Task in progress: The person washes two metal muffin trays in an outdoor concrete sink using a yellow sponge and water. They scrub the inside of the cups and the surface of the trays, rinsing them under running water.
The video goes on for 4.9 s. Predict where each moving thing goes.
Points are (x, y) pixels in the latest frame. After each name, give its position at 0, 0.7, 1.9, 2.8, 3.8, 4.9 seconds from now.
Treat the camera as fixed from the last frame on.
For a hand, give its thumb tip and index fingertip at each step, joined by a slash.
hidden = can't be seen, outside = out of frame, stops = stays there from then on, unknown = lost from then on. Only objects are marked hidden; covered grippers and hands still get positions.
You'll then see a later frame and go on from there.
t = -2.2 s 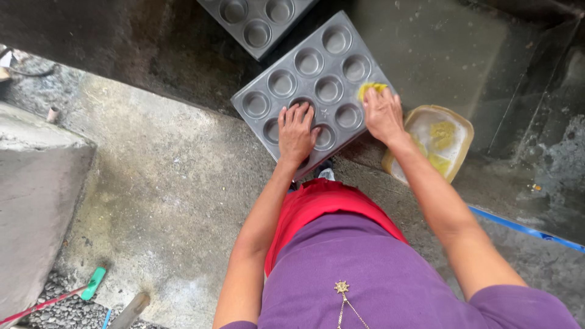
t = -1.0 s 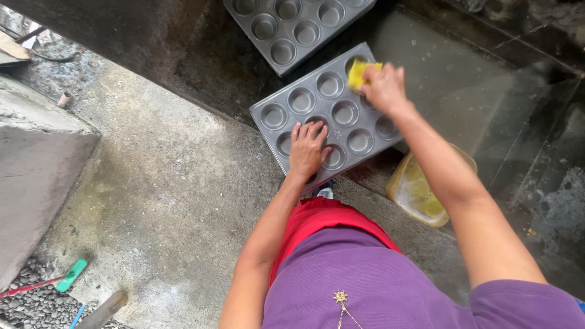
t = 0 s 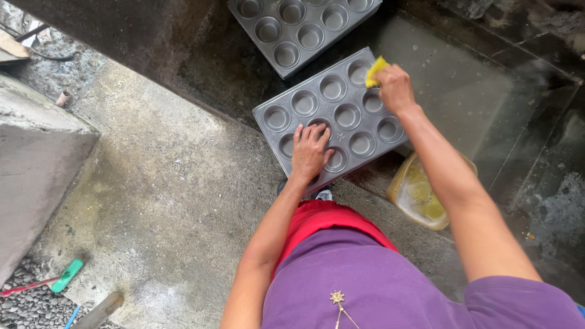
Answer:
yellow sponge: (377, 72) (330, 88) (278, 116) (297, 129) (389, 99) (361, 122)
metal muffin tray: (332, 117) (328, 119) (329, 118) (332, 115) (342, 72) (353, 85)
left hand: (332, 152)/(328, 130) (331, 152)/(327, 130) (328, 141)/(325, 123) (282, 140)/(272, 140) (279, 111)/(282, 103) (288, 122)/(292, 109)
right hand: (381, 75)/(373, 74) (333, 86)/(333, 80) (280, 125)/(275, 112) (307, 132)/(301, 126) (382, 114)/(380, 106) (359, 131)/(360, 125)

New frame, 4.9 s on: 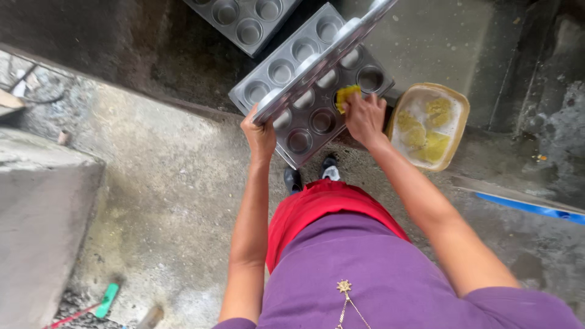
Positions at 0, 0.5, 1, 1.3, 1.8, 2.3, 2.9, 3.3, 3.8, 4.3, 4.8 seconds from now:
yellow sponge: (347, 97) (350, 99) (328, 123) (329, 120) (302, 153) (328, 143) (455, 116) (383, 63) (363, 60) (352, 17) (339, 16)
metal muffin tray: (324, 60) (335, 63) (336, 73) (331, 76) (325, 88) (311, 74) outside outside outside stops
metal muffin tray: (313, 87) (313, 87) (313, 87) (313, 87) (313, 87) (313, 87) (313, 87) (313, 87) (313, 87) (322, 78) (321, 81)
left hand: (270, 111)/(270, 97) (278, 115)/(280, 99) (281, 119)/(286, 102) (283, 119)/(284, 106) (282, 124)/(284, 111) (268, 118)/(269, 106) (252, 33)/(251, 31) (238, 5)/outside (318, 48)/(296, 25) (348, 105)/(324, 73) (349, 109)/(322, 75)
right hand: (347, 106)/(347, 100) (346, 101)/(345, 94) (325, 139)/(326, 131) (325, 141)/(329, 128) (310, 157)/(301, 147) (344, 140)/(337, 137) (461, 114)/(466, 107) (396, 59)/(398, 50) (351, 63)/(357, 57) (361, 27)/(357, 23) (335, 34)/(338, 23)

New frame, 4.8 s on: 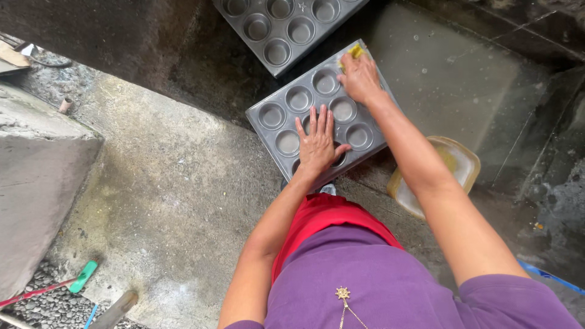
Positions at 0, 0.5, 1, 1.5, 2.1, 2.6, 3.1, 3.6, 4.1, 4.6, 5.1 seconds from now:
yellow sponge: (353, 55) (343, 112) (339, 79) (332, 71) (300, 95) (277, 112) (267, 109) (289, 137) (318, 111) (338, 127) (430, 146)
metal muffin tray: (326, 113) (330, 113) (328, 106) (332, 111) (338, 109) (339, 109) (339, 104) (337, 103) (336, 104) (336, 108) outside
left hand: (351, 147)/(328, 111) (351, 148)/(323, 109) (351, 145)/(321, 105) (350, 145)/(327, 106) (314, 153)/(262, 135) (314, 153)/(265, 135) (315, 153)/(267, 134) (303, 153)/(267, 134) (288, 139)/(271, 136) (284, 127)/(266, 121) (266, 30)/(250, 39)
right hand: (347, 72)/(351, 61) (343, 117)/(341, 113) (350, 84)/(345, 79) (327, 83)/(330, 71) (295, 94)/(299, 89) (275, 120)/(274, 113) (276, 122)/(276, 114) (293, 156)/(290, 142) (323, 128)/(318, 119) (346, 132)/(342, 120) (428, 149)/(435, 136)

